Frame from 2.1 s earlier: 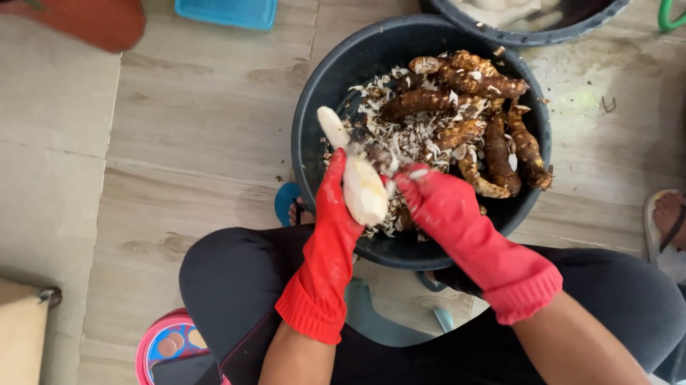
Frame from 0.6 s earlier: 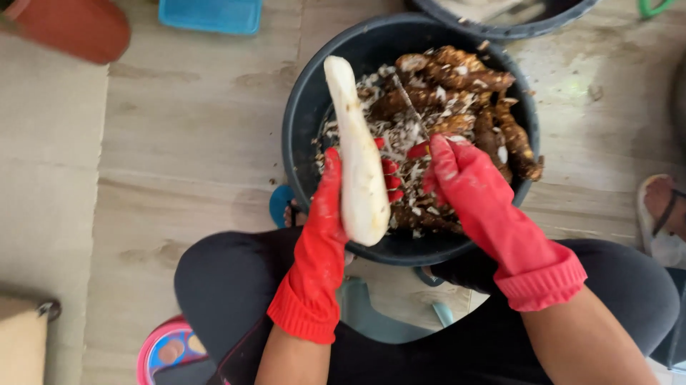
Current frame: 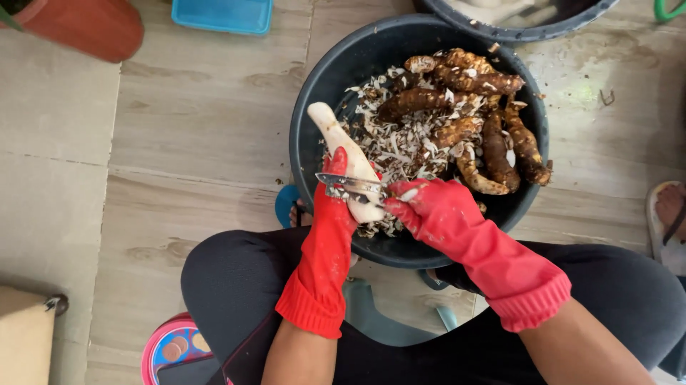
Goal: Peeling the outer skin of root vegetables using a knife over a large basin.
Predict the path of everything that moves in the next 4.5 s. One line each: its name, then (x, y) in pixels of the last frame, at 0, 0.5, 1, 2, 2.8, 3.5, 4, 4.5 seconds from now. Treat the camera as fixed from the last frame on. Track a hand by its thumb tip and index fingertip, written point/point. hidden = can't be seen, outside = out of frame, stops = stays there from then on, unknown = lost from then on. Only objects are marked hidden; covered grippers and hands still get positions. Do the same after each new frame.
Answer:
peeled white root vegetable: (347, 163) (355, 157) (386, 167) (369, 165) (359, 173) (346, 163) (359, 163) (366, 156)
metal peeler knife: (361, 188) (365, 177) (385, 155) (389, 162) (380, 153) (358, 181) (363, 167) (383, 166)
left hand: (331, 143)/(350, 152) (351, 154)/(380, 155) (408, 203)/(388, 160) (353, 160)/(374, 155) (336, 154)/(365, 149) (324, 150)/(343, 144) (330, 148)/(349, 141) (342, 137)/(369, 139)
right hand: (388, 203)/(389, 189) (395, 188)/(397, 179) (415, 172)/(418, 157) (418, 178)/(418, 167) (404, 183)/(404, 177) (376, 197)/(386, 184) (384, 185)/(393, 176) (409, 189)/(411, 178)

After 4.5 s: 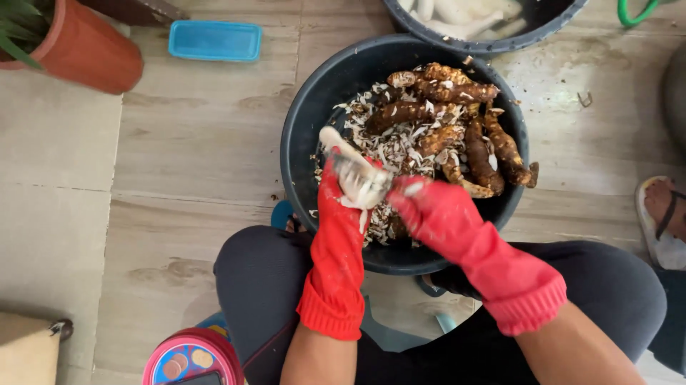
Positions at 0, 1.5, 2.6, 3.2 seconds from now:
peeled white root vegetable: (352, 169) (401, 182) (406, 192) (422, 201)
metal peeler knife: (367, 176) (410, 112) (439, 102) (458, 90)
left hand: (328, 152)/(354, 152) (344, 162)/(391, 186) (393, 216)/(382, 160) (402, 244)/(394, 174)
right hand: (392, 197)/(394, 187) (436, 156)/(437, 151) (453, 143)/(459, 143) (458, 123)/(469, 126)

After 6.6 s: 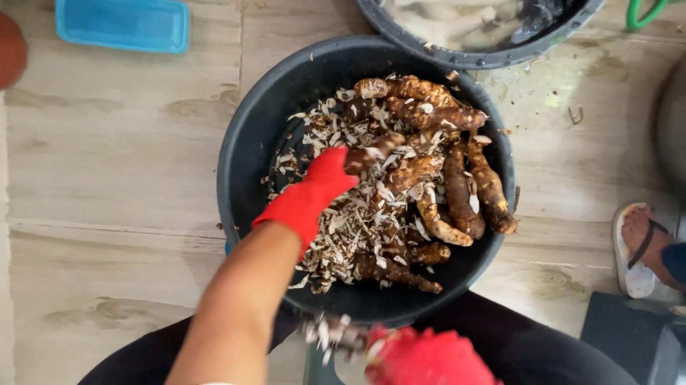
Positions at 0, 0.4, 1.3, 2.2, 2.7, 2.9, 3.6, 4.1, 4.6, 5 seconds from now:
metal peeler knife: hidden (393, 216) (369, 200) (326, 226) (350, 209) (329, 225) (338, 203) (308, 232) (379, 169) (354, 183)
long brown root vegetable: (362, 158) (332, 222) (307, 296) (310, 291) (309, 308) (314, 291) (305, 301) (316, 277) (310, 286) (318, 278)
left hand: (363, 182)/(348, 151) (354, 245)/(331, 200) (349, 285)/(332, 251) (343, 286)/(325, 230) (337, 304)/(321, 235) (343, 289)/(326, 228) (337, 295)/(323, 234) (346, 289)/(324, 231) (341, 295)/(318, 226) (343, 303)/(322, 232)

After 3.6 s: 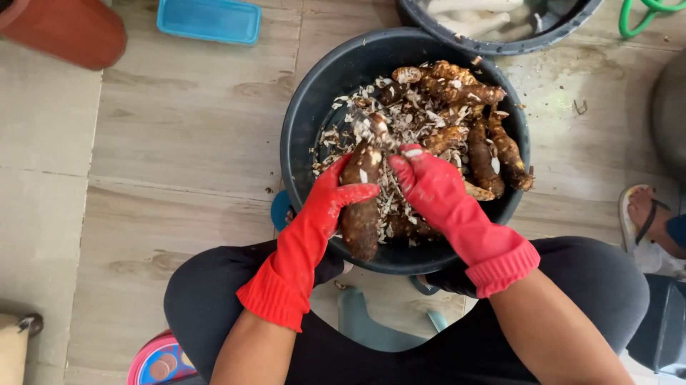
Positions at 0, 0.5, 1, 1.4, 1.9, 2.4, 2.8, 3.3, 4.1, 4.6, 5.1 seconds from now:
metal peeler knife: (381, 137) (354, 161) (410, 122) (393, 122) (381, 135) (355, 155) (358, 142) (394, 116) (381, 118) (394, 108) (356, 147)
left hand: (387, 190)/(371, 154) (389, 203)/(366, 164) (386, 203)/(363, 156) (386, 216)/(365, 165) (381, 205)/(365, 163) (382, 197)/(369, 158) (382, 195)/(367, 157) (366, 191)/(360, 155) (361, 180)/(361, 174) (365, 175)/(366, 171) (343, 149)/(360, 157)
right hand: (390, 168)/(394, 157) (391, 175)/(393, 165) (413, 152)/(416, 153) (386, 175)/(391, 162) (395, 154)/(408, 167) (380, 177)/(384, 168) (386, 174)/(388, 164) (402, 144)/(403, 154) (396, 149)/(404, 149) (405, 140)/(407, 144) (376, 166)/(376, 182)

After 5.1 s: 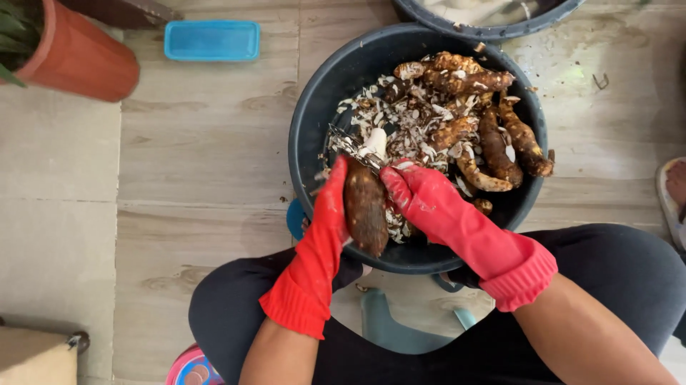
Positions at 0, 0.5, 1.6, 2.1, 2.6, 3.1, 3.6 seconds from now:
metal peeler knife: (359, 152) (366, 152) (368, 146) (371, 159) (384, 132) (358, 164) (387, 137)
long brown root vegetable: (367, 195) (361, 192) (361, 178) (358, 172) (368, 181) (361, 177) (378, 190)
left hand: (346, 155)/(365, 161) (345, 159)/(366, 161) (335, 155)/(359, 152) (327, 153)/(343, 152) (336, 152)/(382, 176) (342, 157)/(378, 171) (371, 157)/(390, 168)
right hand: (381, 169)/(384, 185) (391, 190)/(392, 203) (388, 174)/(395, 182) (379, 191)/(379, 204) (405, 175)/(411, 182) (388, 192)/(392, 186) (395, 171)/(398, 173)

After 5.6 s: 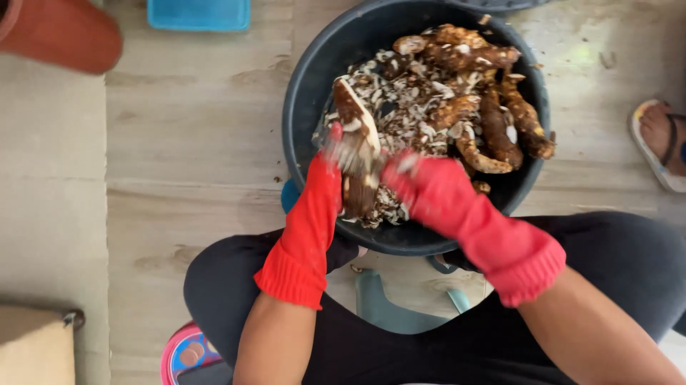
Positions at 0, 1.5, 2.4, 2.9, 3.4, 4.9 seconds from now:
metal peeler knife: (355, 156) (381, 100) (372, 137) (422, 70) (392, 84) (373, 151)
long brown root vegetable: (358, 150) (373, 183) (362, 164) (385, 175) (373, 170) (373, 173)
left hand: (345, 132)/(363, 138) (379, 165)/(387, 156) (391, 191)/(382, 146) (394, 220)/(394, 157) (391, 212)/(382, 151) (365, 160)/(378, 158)
right hand: (397, 148)/(403, 153) (409, 131)/(421, 143) (402, 152)/(406, 143) (437, 104)/(451, 102) (414, 117)/(423, 117) (395, 178)/(404, 180)

